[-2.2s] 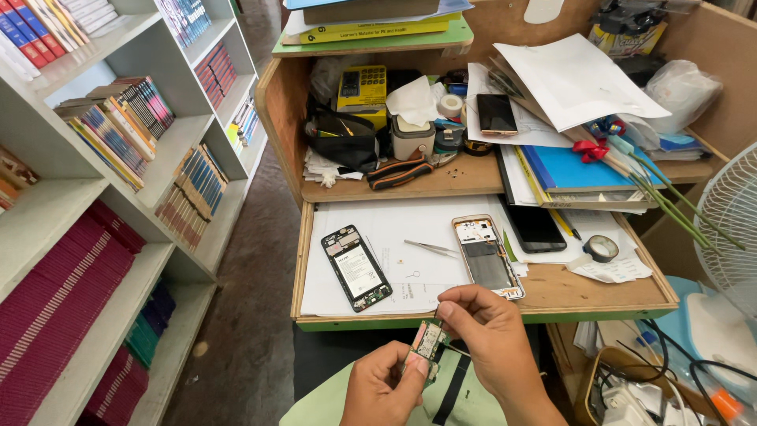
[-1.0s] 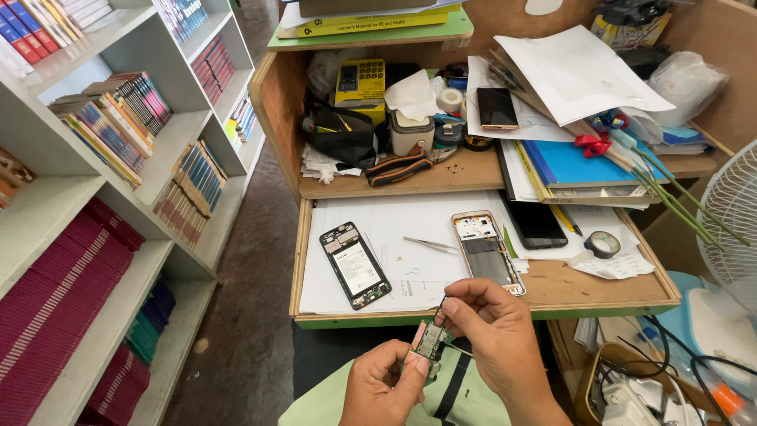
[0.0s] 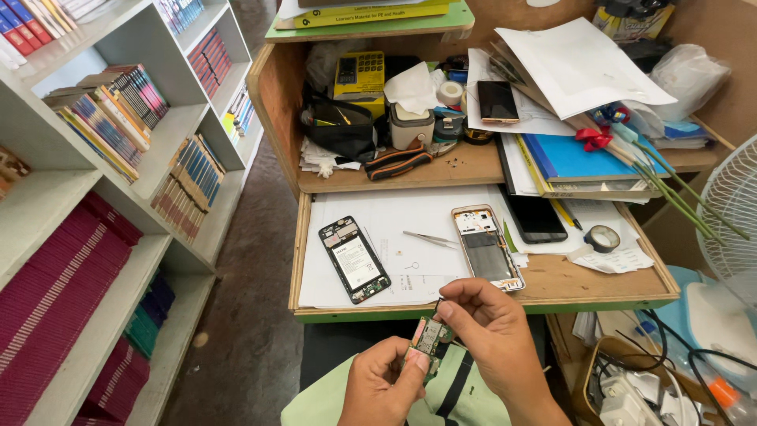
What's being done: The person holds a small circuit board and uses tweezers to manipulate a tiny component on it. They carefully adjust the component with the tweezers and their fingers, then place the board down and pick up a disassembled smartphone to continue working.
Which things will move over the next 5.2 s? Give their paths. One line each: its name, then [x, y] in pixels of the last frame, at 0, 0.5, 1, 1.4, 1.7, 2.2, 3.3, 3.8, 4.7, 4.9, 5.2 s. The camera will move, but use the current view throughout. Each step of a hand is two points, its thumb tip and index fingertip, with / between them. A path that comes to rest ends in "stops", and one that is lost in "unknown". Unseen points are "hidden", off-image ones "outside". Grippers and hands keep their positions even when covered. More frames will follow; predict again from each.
small green circuit board: [428, 341] [421, 338] [406, 343] [407, 343] [407, 341] [406, 338] [409, 340] [410, 341] [397, 329] [395, 333] [377, 337]
small black SIM tray: [438, 310] [437, 315] [429, 315] [429, 317] [431, 314] [429, 310] [437, 309] [437, 310] [437, 316] [436, 320] [428, 324]
left hand: [422, 358]/[420, 372] [416, 349]/[424, 326] [405, 352]/[414, 338] [408, 351]/[419, 341] [406, 349]/[417, 338] [405, 346]/[417, 343] [405, 347]/[413, 347] [406, 349]/[414, 350] [387, 351]/[381, 303] [388, 359]/[375, 301] [376, 363]/[364, 309]
right hand: [441, 309]/[442, 296] [446, 314]/[444, 304] [428, 321]/[425, 300] [430, 322]/[428, 313] [429, 319]/[425, 310] [430, 318]/[425, 297] [435, 317]/[433, 295] [437, 317]/[433, 297] [441, 324]/[440, 309] [439, 326]/[440, 311] [430, 330]/[430, 311]

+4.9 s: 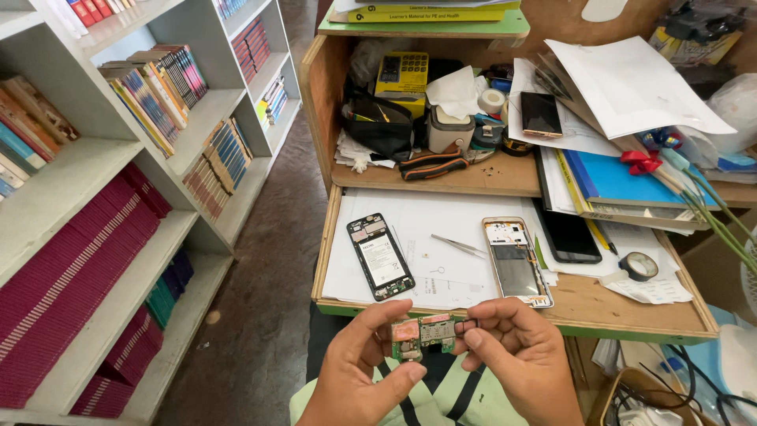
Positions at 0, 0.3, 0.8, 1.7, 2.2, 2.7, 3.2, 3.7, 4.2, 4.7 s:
small green circuit board: [423, 335] [408, 336] [401, 340] [404, 351] [396, 360] [406, 370] [397, 354] [407, 362] stops
small black SIM tray: [466, 327] [456, 329] [451, 336] [451, 347] [445, 355] [451, 364] [445, 344] [451, 356] stops
left hand: [417, 359]/[407, 301] [406, 362]/[397, 306] [396, 365]/[393, 313] [402, 376]/[397, 325] [396, 386]/[397, 333] [400, 401]/[399, 341] [399, 384]/[394, 329] [403, 391]/[398, 337] stops
right hand: [469, 334]/[470, 318] [458, 336]/[459, 317] [451, 340]/[451, 323] [450, 358]/[449, 336] [444, 365]/[444, 346] [449, 373]/[453, 358] [449, 351]/[450, 335] [459, 348]/[439, 334] [455, 348]/[430, 344] [454, 347]/[436, 345]

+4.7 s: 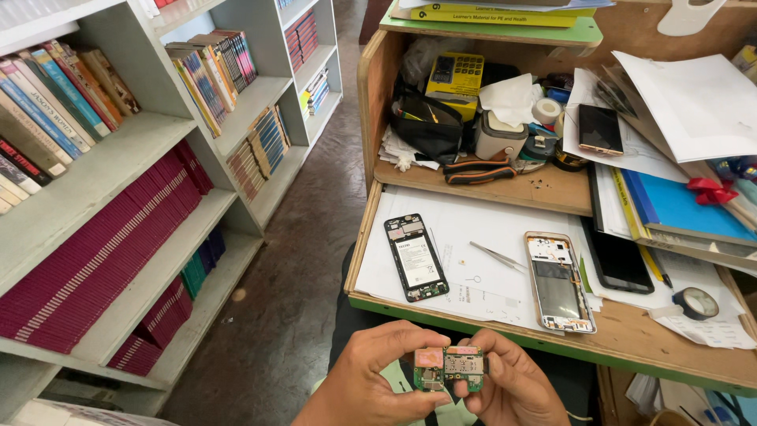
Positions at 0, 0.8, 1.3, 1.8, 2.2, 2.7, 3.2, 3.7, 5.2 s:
small green circuit board: [448, 368] [447, 355] [439, 351] [440, 340] [445, 324] [418, 253] [405, 216] [392, 200] [409, 223]
left hand: [447, 394]/[446, 341] [437, 379]/[444, 333] [451, 366]/[456, 338] [436, 336]/[443, 332] [445, 322]/[432, 320] [404, 260]/[410, 260] [406, 221]/[390, 213] [394, 209]/[388, 201] [417, 238]/[410, 216]
right hand: [491, 358]/[472, 353] [483, 349]/[465, 342] [471, 342]/[460, 335] [474, 278]/[473, 266] [475, 274]/[484, 267] [485, 282]/[488, 291] [493, 277]/[490, 282] [494, 274]/[491, 271] [496, 269]/[485, 258]

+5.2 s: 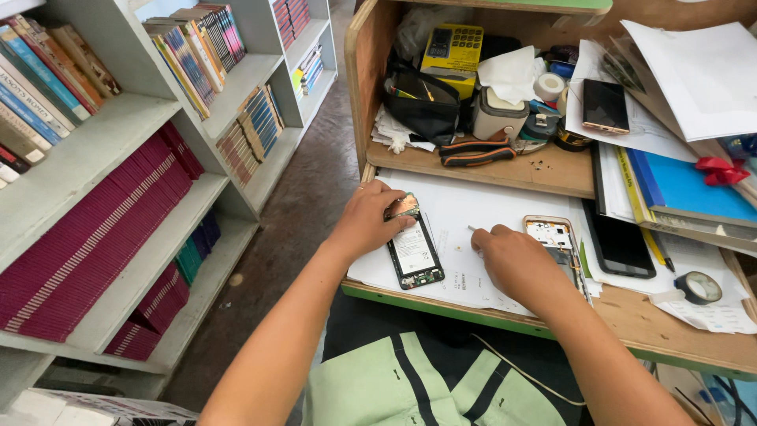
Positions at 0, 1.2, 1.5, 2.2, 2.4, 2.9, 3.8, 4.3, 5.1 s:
small green circuit board: [402, 208] [400, 212] [403, 207] [411, 221] [404, 290] [415, 328] [413, 324] [420, 331] [413, 331]
black phone chassis with white battery: [413, 246] [404, 246] [405, 243] [407, 270] [391, 353] [410, 393] [415, 371] [421, 377] [409, 394]
metal SIM ejector pin: [482, 280] [482, 280] [482, 280] [482, 280] [482, 280] hidden hidden hidden [470, 351]
left hand: [411, 225]/[403, 201] [401, 214]/[400, 196] [406, 213]/[409, 193] [415, 218]/[413, 203] [409, 286]/[410, 267] [425, 323]/[427, 304] [417, 316]/[420, 303] [423, 322]/[425, 308] [417, 324]/[422, 309]
right hand: [493, 257]/[481, 245] [416, 284]/[418, 264] [416, 286]/[418, 265] [414, 337]/[426, 311] outside/[434, 374] [517, 291]/[515, 283] [518, 292]/[505, 292] [496, 288]/[498, 290] [475, 346]/[465, 344]

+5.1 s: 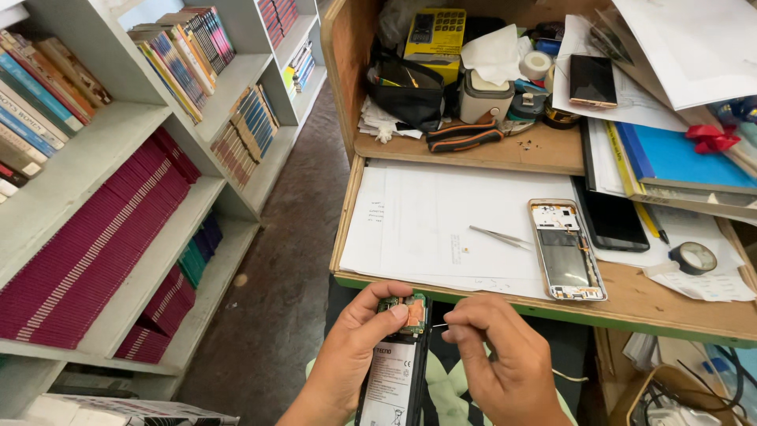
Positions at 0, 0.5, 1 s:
right hand: [459, 325]/[450, 324] [450, 329]/[449, 328] [444, 330]/[444, 330]

